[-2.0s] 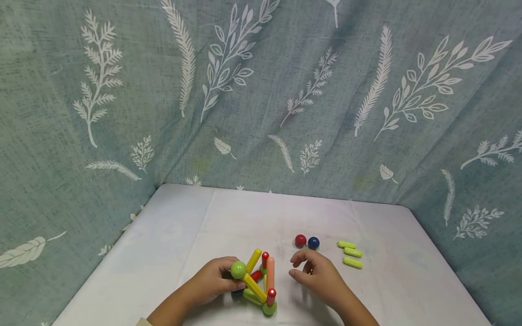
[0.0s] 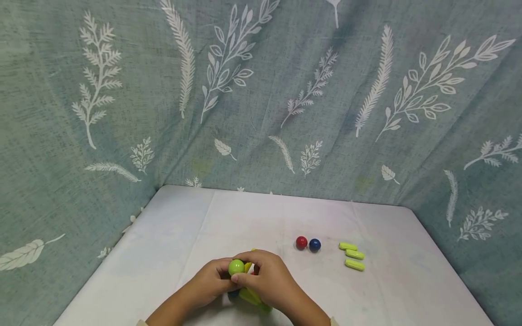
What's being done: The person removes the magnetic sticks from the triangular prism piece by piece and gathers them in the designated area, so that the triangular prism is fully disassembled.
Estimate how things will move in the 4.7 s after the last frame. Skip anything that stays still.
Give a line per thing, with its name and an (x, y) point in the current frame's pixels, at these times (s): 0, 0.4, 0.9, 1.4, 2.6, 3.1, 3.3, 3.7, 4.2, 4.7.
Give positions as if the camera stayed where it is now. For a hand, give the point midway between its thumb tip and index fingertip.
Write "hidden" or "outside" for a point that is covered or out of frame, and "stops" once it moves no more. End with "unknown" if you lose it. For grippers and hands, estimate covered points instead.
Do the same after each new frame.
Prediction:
green magnetic ball: (237, 268) (235, 270) (239, 264) (273, 251) (298, 258) stops
right hand: (222, 269) (220, 271) (224, 263) (261, 250) (290, 251) (244, 285) (240, 291) stops

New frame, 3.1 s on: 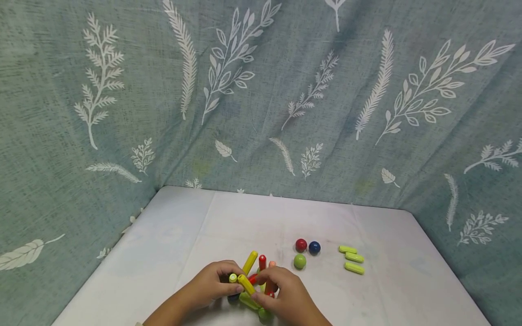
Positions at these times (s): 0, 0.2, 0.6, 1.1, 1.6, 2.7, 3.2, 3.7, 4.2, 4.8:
long yellow magnetic stick: (248, 287) (249, 288) (250, 288) (252, 286) (249, 288) (252, 286) (269, 273) (311, 263) (340, 259) (361, 255)
right hand: (243, 287) (240, 293) (242, 297) (242, 294) (241, 295) (243, 287) (260, 275) (303, 266) (332, 260) (354, 256)

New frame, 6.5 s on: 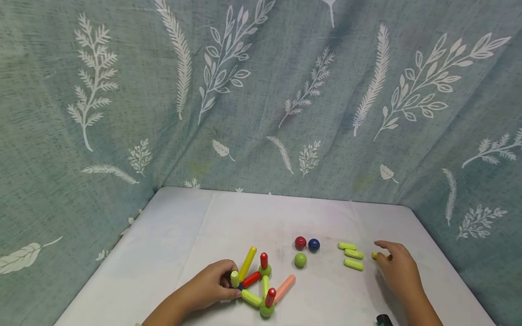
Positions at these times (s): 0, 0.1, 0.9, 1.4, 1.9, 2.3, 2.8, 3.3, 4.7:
long peach magnetic stick: (285, 288) (285, 288) (284, 289) (285, 293) (286, 296) (290, 297) (294, 298) (296, 295) (356, 273)
right hand: (366, 248) (352, 249) (278, 284) (279, 289) (282, 290) (287, 294) (293, 296) (295, 292) (352, 272)

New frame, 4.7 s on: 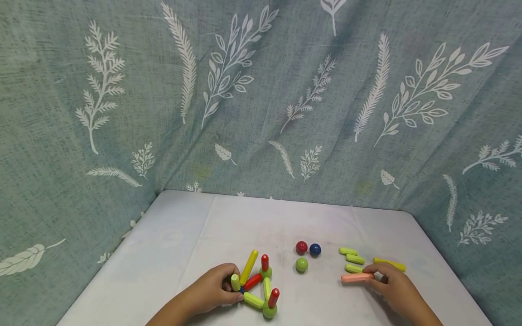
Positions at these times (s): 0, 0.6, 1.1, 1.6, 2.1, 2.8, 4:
long peach magnetic stick: (357, 278) (378, 281) (391, 279) (396, 274) stops
right hand: (353, 277) (370, 279) (384, 278) (391, 271) (396, 270) (398, 261) (297, 283)

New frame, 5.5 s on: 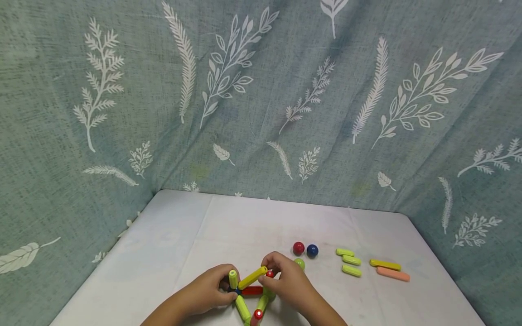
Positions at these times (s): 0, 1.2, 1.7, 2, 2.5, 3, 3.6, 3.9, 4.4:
long yellow magnetic stick: (253, 277) (253, 282) (253, 277) (257, 273) (265, 269) (274, 265) (283, 265) (290, 264) (310, 265)
right hand: (250, 272) (248, 277) (251, 273) (256, 268) (264, 264) (274, 261) (282, 260) (288, 259) (308, 260)

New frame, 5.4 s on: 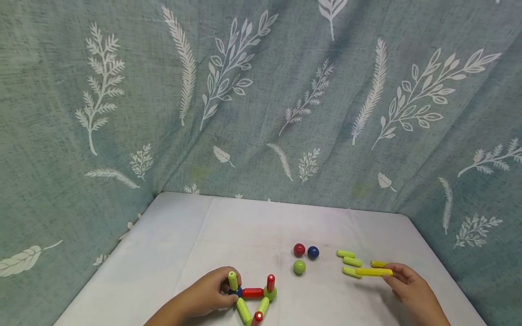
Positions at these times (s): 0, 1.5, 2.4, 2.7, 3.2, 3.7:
long yellow magnetic stick: (374, 272) (402, 283) (407, 289) stops
right hand: (370, 267) (398, 285) (354, 270) (300, 291) (265, 302) (256, 312)

